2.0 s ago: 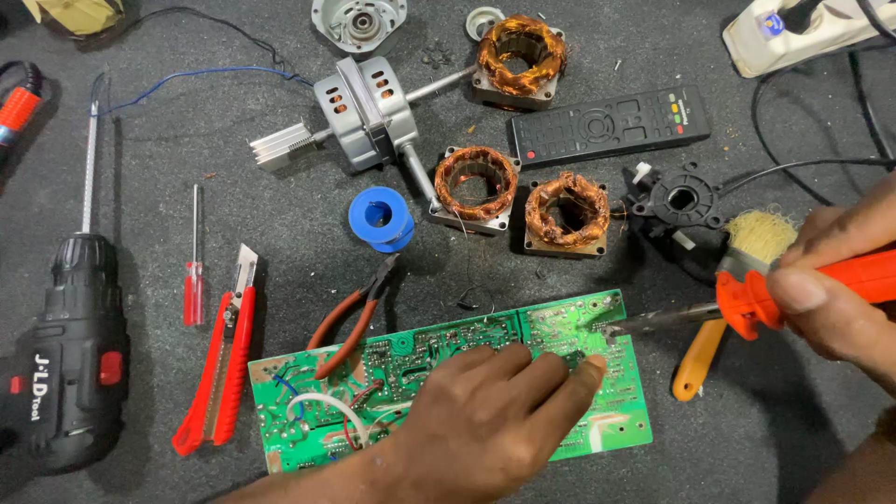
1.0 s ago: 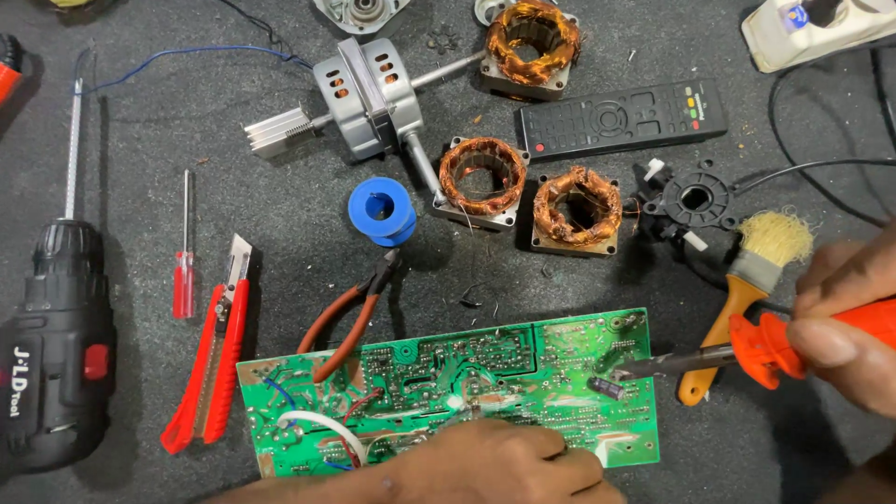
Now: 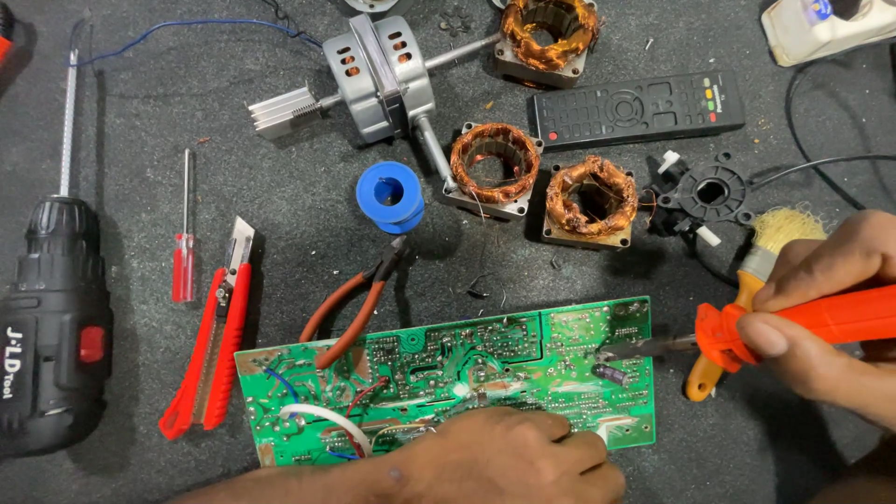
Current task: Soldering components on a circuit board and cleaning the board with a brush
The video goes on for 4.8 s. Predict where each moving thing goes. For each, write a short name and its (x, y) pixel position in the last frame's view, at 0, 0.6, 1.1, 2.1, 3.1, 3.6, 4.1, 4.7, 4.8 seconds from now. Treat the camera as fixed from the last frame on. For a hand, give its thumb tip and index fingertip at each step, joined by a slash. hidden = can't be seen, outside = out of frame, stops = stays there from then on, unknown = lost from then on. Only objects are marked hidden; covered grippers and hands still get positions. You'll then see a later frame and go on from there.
orange-handled soldering iron: (749, 333) (738, 320) (730, 302) (731, 292) (755, 299) (766, 302) (743, 312) (743, 332) (746, 335)
left hand: (580, 468)/(582, 480) (577, 472)/(582, 480) (582, 479)/(586, 482) (582, 489)/(588, 483) (610, 472)/(591, 482) (632, 464)/(584, 469) (604, 458)/(585, 474) stops
right hand: (751, 338)/(772, 300) (719, 321)/(752, 304) (702, 276)/(769, 282) (710, 271)/(766, 280) unknown

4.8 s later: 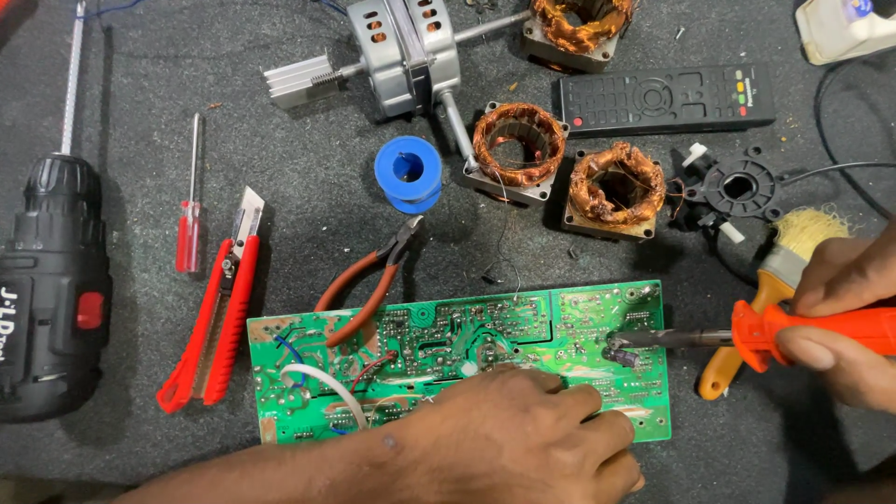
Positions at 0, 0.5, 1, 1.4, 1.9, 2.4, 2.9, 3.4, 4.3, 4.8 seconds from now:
orange-handled soldering iron: (763, 336) (753, 319) (778, 302) (785, 264) (782, 277) (804, 318) (772, 332) (762, 325) (746, 304) (745, 315)
green circuit board: (459, 378) (459, 378) (459, 378) (459, 378) (475, 404) (462, 375) (452, 374) stops
small dark capacitor: (620, 357) (620, 357) (620, 357) hidden hidden hidden (592, 351) stops
left hand: (610, 457)/(589, 469) (611, 464)/(589, 470) (662, 455)/(593, 452) (634, 381)/(618, 364) (636, 410)/(601, 413) (579, 363)/(584, 368) (598, 365)/(585, 353) (591, 363)/(554, 357) stops
right hand: (784, 336)/(804, 319) (754, 312)/(787, 333) (822, 265)/(825, 316) (844, 236)/(847, 297) (836, 230)/(850, 311) (868, 299)/(873, 329) (794, 343)/(801, 301) (765, 323)/(793, 315) (748, 269)/(790, 290) (744, 308)/(784, 304)

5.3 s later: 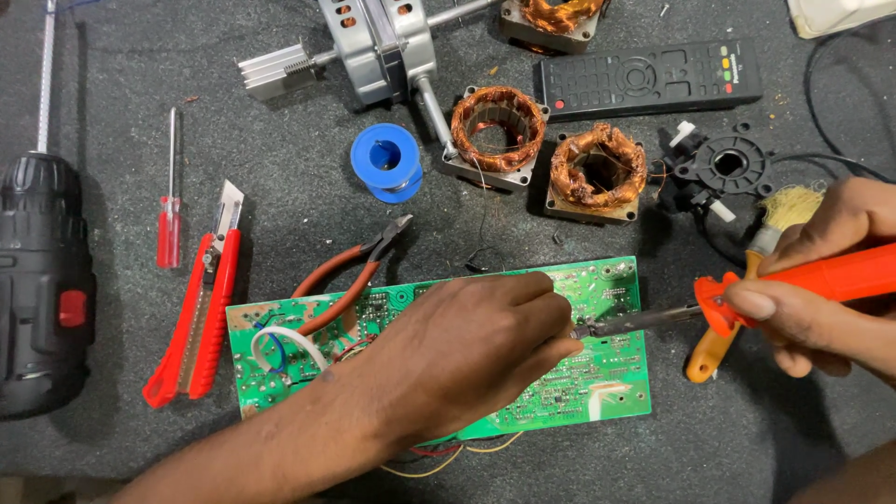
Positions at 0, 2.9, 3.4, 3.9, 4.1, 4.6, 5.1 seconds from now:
orange-handled soldering iron: (739, 298) hidden (747, 311) (745, 307) (743, 307) (741, 309) (756, 308)

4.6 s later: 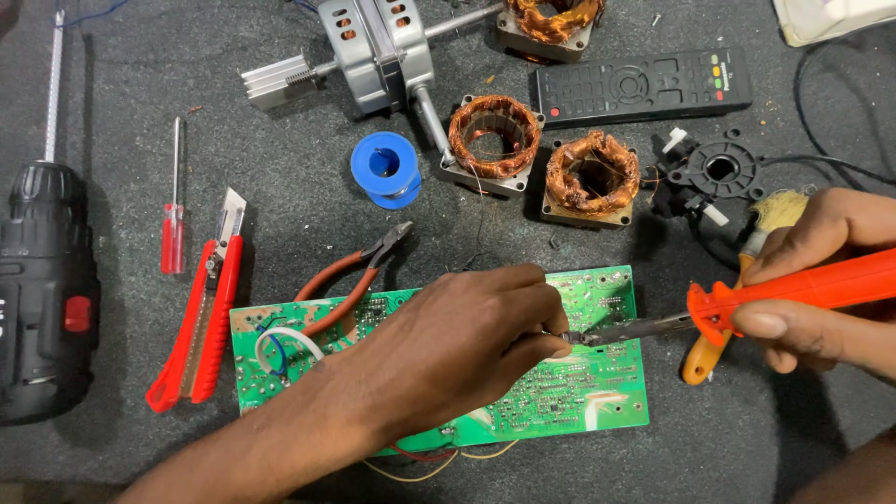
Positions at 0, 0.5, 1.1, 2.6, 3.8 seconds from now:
orange-handled soldering iron: (735, 308) (750, 307) (743, 293) (735, 286) (866, 153)
small dark capacitor: (573, 337) (573, 335) (575, 331) (574, 334) (540, 286)
left hand: (568, 345)/(550, 343) (563, 337)/(544, 346) (564, 330)/(544, 339) (568, 336)/(548, 343) (534, 263)/(482, 302)
right hand: (746, 324)/(752, 294) (784, 315)/(789, 275) (771, 299)/(780, 269) (728, 288)/(766, 270) outside

